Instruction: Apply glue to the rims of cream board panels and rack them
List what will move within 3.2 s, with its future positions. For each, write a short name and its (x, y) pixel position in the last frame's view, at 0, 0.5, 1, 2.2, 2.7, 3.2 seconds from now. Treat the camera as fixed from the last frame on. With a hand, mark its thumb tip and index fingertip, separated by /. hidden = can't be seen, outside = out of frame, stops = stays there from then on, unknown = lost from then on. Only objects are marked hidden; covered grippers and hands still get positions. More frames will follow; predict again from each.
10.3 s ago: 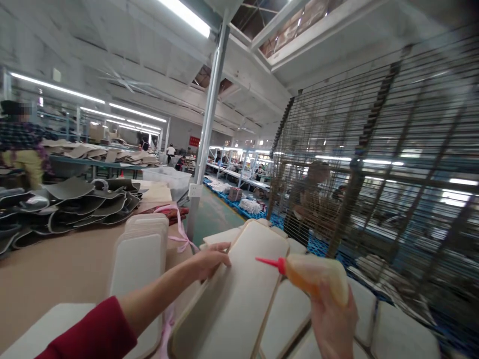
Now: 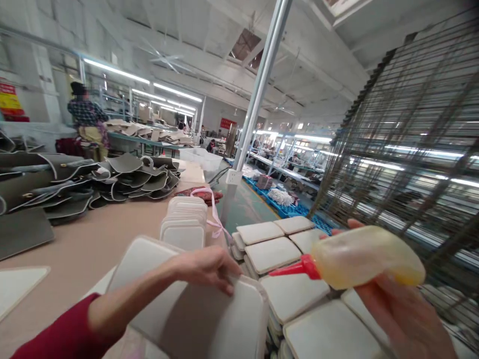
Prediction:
glue squeeze bottle with red nozzle: (361, 257) (359, 250) (348, 285) (326, 281) (340, 286) (356, 294)
cream board panel: (191, 307) (210, 354) outside outside outside outside
left hand: (235, 301)/(240, 295) (243, 346)/(259, 337) outside outside outside (233, 325)/(251, 316)
right hand: (375, 261)/(364, 231) (390, 256)/(352, 220) (387, 291)/(327, 240) (352, 280)/(313, 241) (371, 290)/(328, 250) (370, 302)/(343, 264)

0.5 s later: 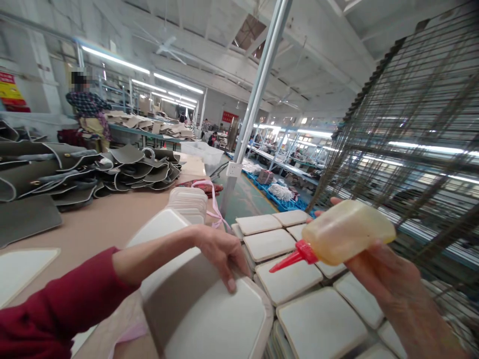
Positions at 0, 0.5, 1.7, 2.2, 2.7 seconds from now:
glue squeeze bottle with red nozzle: (344, 232) (331, 261) (313, 260) (324, 263) (339, 272)
cream board panel: (206, 314) (210, 338) (205, 340) (200, 336) (196, 320)
left hand: (234, 308)/(249, 304) (231, 337)/(251, 337) (230, 345)/(249, 342) (229, 323)/(247, 326) (226, 292)/(244, 288)
right hand: (369, 235)/(341, 207) (362, 263)/(316, 224) (335, 257)/(304, 226) (350, 264)/(317, 233) (350, 277)/(331, 248)

